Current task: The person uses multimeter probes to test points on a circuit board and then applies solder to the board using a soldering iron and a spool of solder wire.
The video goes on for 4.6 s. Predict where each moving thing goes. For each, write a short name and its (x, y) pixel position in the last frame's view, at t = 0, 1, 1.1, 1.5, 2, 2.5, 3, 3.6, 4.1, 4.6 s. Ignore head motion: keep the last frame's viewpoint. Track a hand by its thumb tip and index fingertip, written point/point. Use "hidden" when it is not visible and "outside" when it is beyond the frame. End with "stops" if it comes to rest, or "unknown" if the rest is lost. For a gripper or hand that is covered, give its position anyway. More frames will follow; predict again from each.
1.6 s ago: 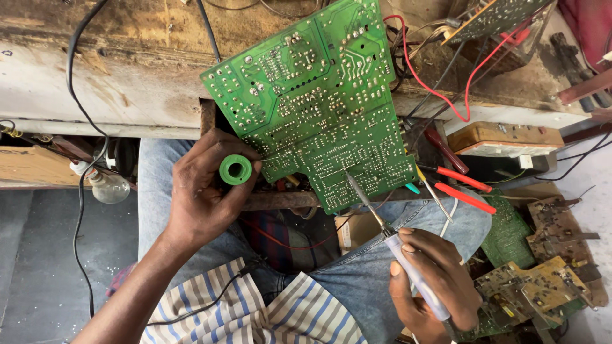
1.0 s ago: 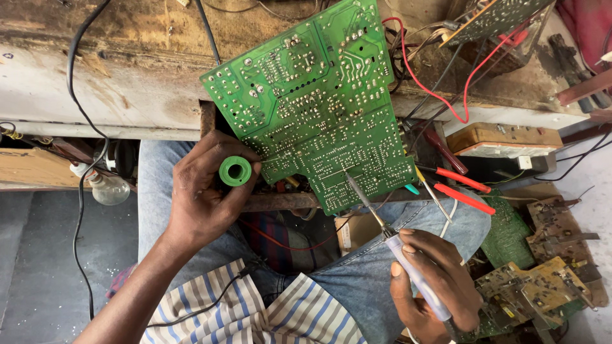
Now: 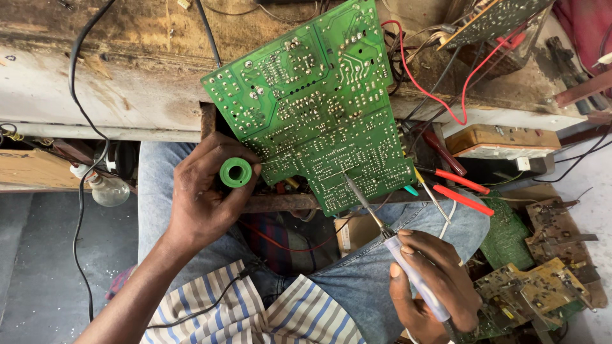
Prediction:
green solder wire spool: (235, 172) (238, 173) (239, 173) (241, 174) (239, 174) (239, 173) (238, 173) (238, 173) (258, 180) (312, 168)
soldering iron with pale handle: (396, 248) (398, 250) (400, 252) (410, 237) (401, 234) (399, 232) (398, 232) (398, 231) (401, 235) (395, 232)
left hand: (255, 168)/(253, 161) (259, 169)/(256, 163) (259, 168)/(256, 162) (260, 171)/(258, 163) (260, 170)/(258, 162) (260, 169)/(257, 162) (259, 169)/(256, 163) (259, 170)/(257, 162) (267, 182)/(274, 166) (307, 179)/(322, 155)
right hand: (395, 259)/(406, 245) (398, 263)/(410, 247) (400, 266)/(413, 251) (426, 257)/(431, 246) (412, 249)/(413, 232) (410, 248)/(411, 232) (412, 248)/(412, 233) (411, 245)/(412, 232) (415, 250)/(417, 234) (410, 248)/(411, 233)

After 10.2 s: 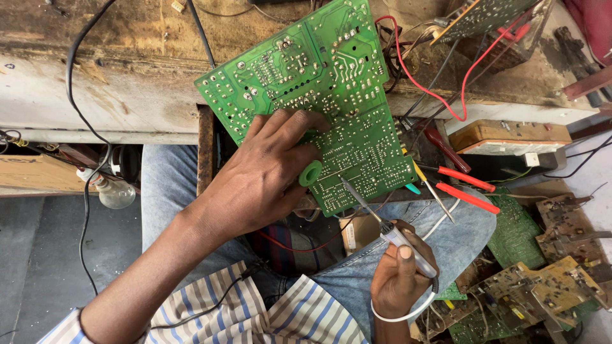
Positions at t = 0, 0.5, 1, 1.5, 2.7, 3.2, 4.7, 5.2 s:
soldering iron with pale handle: (392, 233) (391, 232) (390, 232) (392, 234) (389, 234) (390, 235) (380, 244) (378, 244)
left hand: (300, 188)/(317, 162) (305, 188)/(318, 162) (303, 192)/(316, 161) (302, 190)/(314, 162) (299, 189)/(314, 163) (301, 191)/(315, 163) (308, 192)/(316, 165) (312, 202)/(314, 168)
right hand: (407, 250)/(405, 234) (405, 248)/(404, 232) (406, 248)/(403, 232) (408, 249)/(404, 236) (405, 250)/(403, 234) (404, 251)/(402, 235) (386, 258)/(388, 242) (386, 259)/(387, 242)

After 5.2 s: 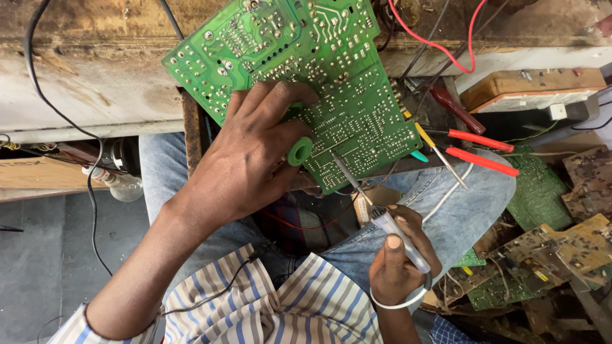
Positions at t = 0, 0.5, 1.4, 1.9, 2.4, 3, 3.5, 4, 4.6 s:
left hand: (305, 182)/(303, 144) (303, 178)/(305, 140) (292, 171)/(301, 142) stops

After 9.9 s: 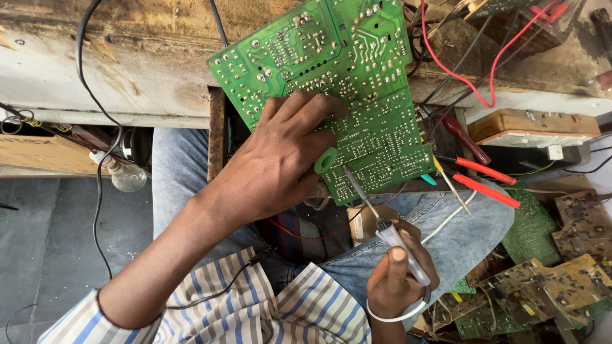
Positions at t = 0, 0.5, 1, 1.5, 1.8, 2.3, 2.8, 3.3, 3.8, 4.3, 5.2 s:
left hand: (310, 175)/(326, 150) (310, 175)/(326, 149) (311, 177)/(329, 149) (311, 173)/(330, 147) (309, 174)/(329, 147) (310, 177)/(328, 152) (316, 188)/(330, 155) (316, 192)/(331, 153) (310, 186)/(329, 154) (317, 191)/(328, 155) (312, 187)/(327, 154)

